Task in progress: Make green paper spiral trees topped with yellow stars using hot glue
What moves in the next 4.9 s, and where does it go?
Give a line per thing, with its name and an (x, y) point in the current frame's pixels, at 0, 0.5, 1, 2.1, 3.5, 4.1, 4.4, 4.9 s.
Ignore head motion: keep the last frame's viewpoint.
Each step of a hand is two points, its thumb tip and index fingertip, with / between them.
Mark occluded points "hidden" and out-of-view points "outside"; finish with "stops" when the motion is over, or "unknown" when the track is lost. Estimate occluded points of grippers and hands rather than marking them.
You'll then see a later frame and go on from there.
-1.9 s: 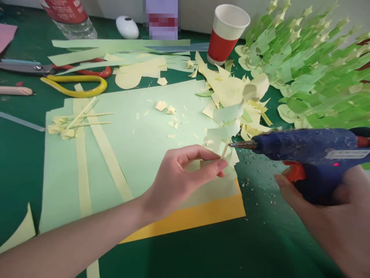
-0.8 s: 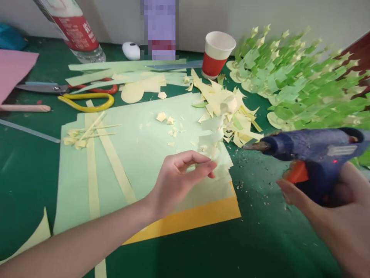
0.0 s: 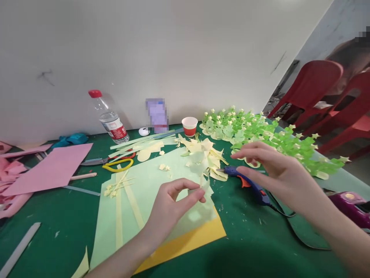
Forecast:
green paper spiral tree with yellow star: (198, 164) (218, 166) (216, 166) (206, 174) (211, 165) (206, 170) stops
left hand: (204, 189)/(203, 200) (216, 197)/(215, 204) (211, 193)/(207, 188) (213, 191)/(198, 197) (206, 181)/(211, 177) (214, 182)/(201, 167) (210, 185)/(203, 171) (213, 186)/(202, 161)
right hand: (238, 168)/(232, 163) (223, 165)/(227, 166) (220, 161)/(225, 165) (212, 171)/(214, 174) (214, 154)/(222, 165) (207, 164)/(214, 170) (208, 167)/(218, 174) (209, 164)/(220, 170)

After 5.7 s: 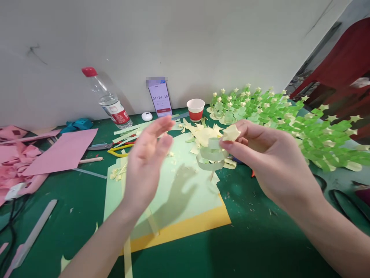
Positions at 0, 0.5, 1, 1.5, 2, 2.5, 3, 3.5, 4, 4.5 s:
green paper spiral tree with yellow star: (214, 152) (223, 142) (255, 114) (264, 111) (257, 114) (261, 105) (262, 100) stops
left hand: (169, 135)/(173, 121) (154, 139)/(152, 139) (198, 144)/(194, 144) (210, 142)/(205, 147) (218, 142)/(222, 134) (228, 144)/(218, 166) (190, 120)/(191, 143) (231, 149)/(229, 158) (192, 111)/(190, 138) (225, 130)/(221, 148)
right hand: (219, 142)/(233, 152) (230, 130)/(244, 141) (266, 100)/(270, 116) (272, 97)/(275, 111) (266, 101)/(270, 114) (277, 91)/(284, 102) (281, 84)/(288, 100) (278, 86)/(289, 91) (277, 88)/(287, 93) (279, 86)/(289, 91)

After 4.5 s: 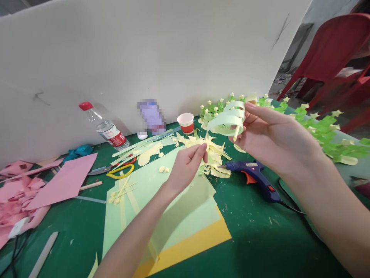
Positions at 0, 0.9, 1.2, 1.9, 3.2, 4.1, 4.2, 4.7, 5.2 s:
green paper spiral tree with yellow star: (230, 117) (240, 109) (240, 109) (241, 109) (242, 109) (231, 119) (230, 119) (209, 143) (188, 176)
yellow paper circle base: (145, 159) (145, 159) (145, 159) (145, 159) (145, 159) (144, 158) (144, 159) (192, 206) (192, 208)
left hand: (207, 146)/(206, 162) (204, 148)/(199, 141) (196, 144)/(201, 138) (199, 138)/(201, 143) (195, 133)/(194, 140) (148, 157)/(148, 154) (146, 155)/(145, 152) (182, 217)/(192, 214) (167, 197)/(173, 189)
right hand: (242, 105)/(249, 109) (254, 96)/(269, 109) (255, 95)/(269, 108) (258, 94)/(269, 107) (257, 93)/(269, 109) (242, 107)/(249, 112) (242, 108)/(251, 116) (217, 130)/(219, 136) (190, 165)/(197, 169)

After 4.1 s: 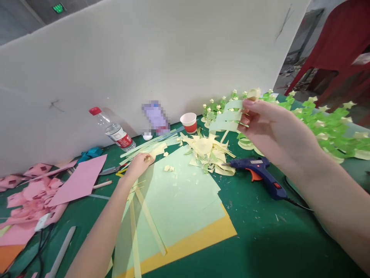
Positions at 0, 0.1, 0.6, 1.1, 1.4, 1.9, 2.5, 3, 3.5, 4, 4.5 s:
blue hot glue gun: (258, 168) (258, 168) (258, 168) (258, 168) (258, 168) (258, 168) (258, 168) (263, 165) (259, 162) (258, 162) (268, 161)
green paper spiral tree with yellow star: (230, 117) (229, 117) (210, 141) (191, 173) (180, 188) (179, 188) (180, 192) (190, 196) (200, 157) (219, 157) (219, 157)
yellow paper circle base: (150, 158) (150, 158) (197, 203) stops
left hand: (153, 156)/(153, 154) (152, 155)/(151, 152) (187, 212)/(197, 210) (171, 193)/(178, 186) (180, 187)/(181, 182) (179, 186)/(179, 189) (179, 189)/(178, 193) (184, 195)/(184, 198) (196, 150)/(195, 152) (216, 153)/(215, 156) (218, 155)/(215, 156)
right hand: (242, 104)/(248, 109) (241, 105)/(249, 112) (217, 127)/(219, 133) (192, 162)/(199, 166) (178, 189)/(183, 191) (180, 186)/(178, 191) (234, 172)/(235, 161) (266, 175)/(267, 170) (263, 174)/(263, 168) (263, 174)/(264, 169) (272, 173)/(276, 165)

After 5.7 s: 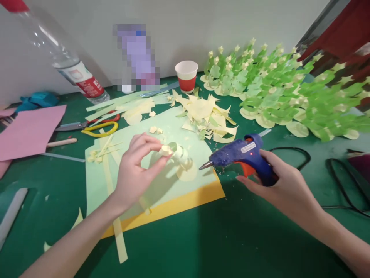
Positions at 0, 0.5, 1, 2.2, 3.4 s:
blue hot glue gun: (246, 154) (219, 166) (218, 168) (224, 169) (268, 137)
green paper spiral tree with yellow star: (176, 153) (179, 164) (179, 164) (178, 165) (181, 166)
left hand: (168, 154)/(168, 157) (175, 162)/(174, 166) stops
right hand: (237, 176)/(246, 159) (227, 179)/(231, 170) (226, 179)/(230, 171) (230, 180)/(237, 172) (260, 158)/(286, 147)

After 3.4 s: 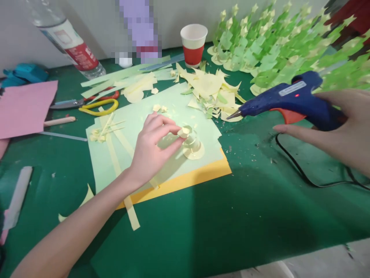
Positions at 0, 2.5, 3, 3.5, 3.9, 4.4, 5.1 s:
blue hot glue gun: (295, 99) (279, 121) stops
green paper spiral tree with yellow star: (190, 140) (198, 142) stops
left hand: (185, 136)/(183, 139) (198, 141)/(196, 143) (199, 142)/(197, 144) (199, 141)/(196, 143) (198, 141)/(196, 142) (198, 142)/(196, 143) (199, 142)/(194, 139)

